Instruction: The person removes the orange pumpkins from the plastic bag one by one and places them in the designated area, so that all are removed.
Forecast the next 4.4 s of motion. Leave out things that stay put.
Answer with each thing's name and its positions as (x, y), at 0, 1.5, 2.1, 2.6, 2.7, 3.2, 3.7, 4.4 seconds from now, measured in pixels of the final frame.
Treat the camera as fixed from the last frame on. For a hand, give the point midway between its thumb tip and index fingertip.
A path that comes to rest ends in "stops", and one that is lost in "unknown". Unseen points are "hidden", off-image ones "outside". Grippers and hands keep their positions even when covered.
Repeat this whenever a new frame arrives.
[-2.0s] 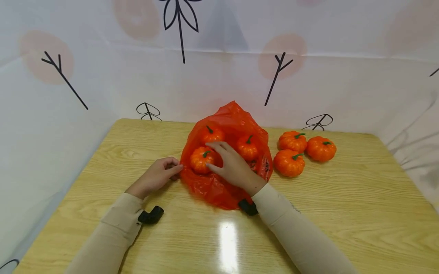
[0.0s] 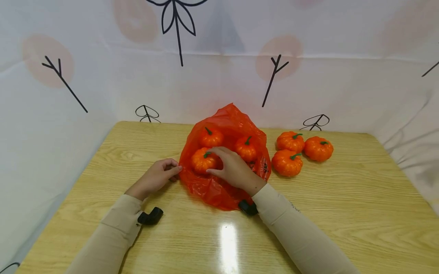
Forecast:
small orange pumpkin with green stem: (204, 161) (231, 159) (243, 159) (266, 157) (270, 157) (292, 159) (316, 159) (322, 165)
right hand: (212, 162) (240, 159) (253, 163) (280, 162) (284, 162) (309, 165) (329, 164) (335, 168)

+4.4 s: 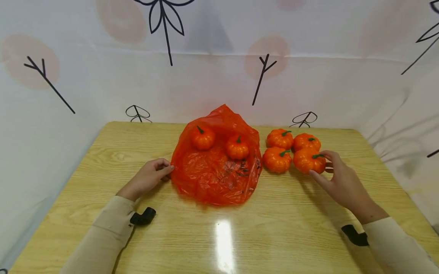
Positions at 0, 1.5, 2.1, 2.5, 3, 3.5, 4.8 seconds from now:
small orange pumpkin with green stem: (237, 148) (237, 148) (237, 148) (237, 148) (236, 148) (237, 149) (225, 159)
right hand: (322, 163) (305, 157) (259, 152) (244, 146) (242, 144) (242, 148) (231, 160)

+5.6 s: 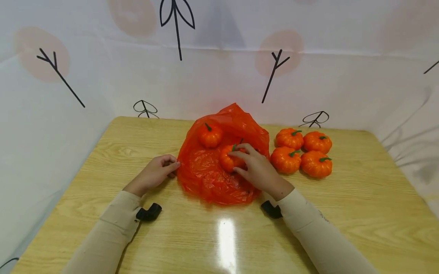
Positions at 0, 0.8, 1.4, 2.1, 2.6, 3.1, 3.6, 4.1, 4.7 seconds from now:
small orange pumpkin with green stem: (232, 158) (233, 160) (238, 164) (260, 159) (295, 150) (328, 145) (348, 144) (351, 151) (346, 156)
right hand: (236, 163) (239, 169) (247, 176) (269, 169) (302, 159) (334, 151) (354, 149) (358, 152) (353, 157)

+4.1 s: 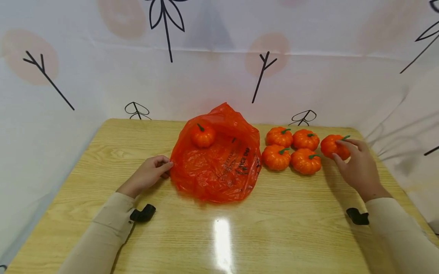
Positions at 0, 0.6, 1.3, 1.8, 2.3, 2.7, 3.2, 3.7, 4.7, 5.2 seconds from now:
right hand: (344, 148) (339, 153) (338, 152) (330, 147) (288, 151) (264, 157) (237, 154) (216, 145) (206, 140) (204, 142)

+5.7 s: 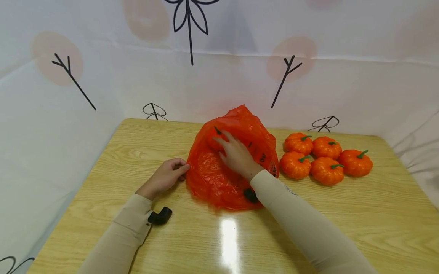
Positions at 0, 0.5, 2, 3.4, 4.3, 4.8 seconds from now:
small orange pumpkin with green stem: (219, 139) (217, 141) (215, 148) (234, 157) (284, 179) (306, 194)
right hand: (221, 145) (222, 146) (222, 153) (246, 166) (301, 191) (323, 204)

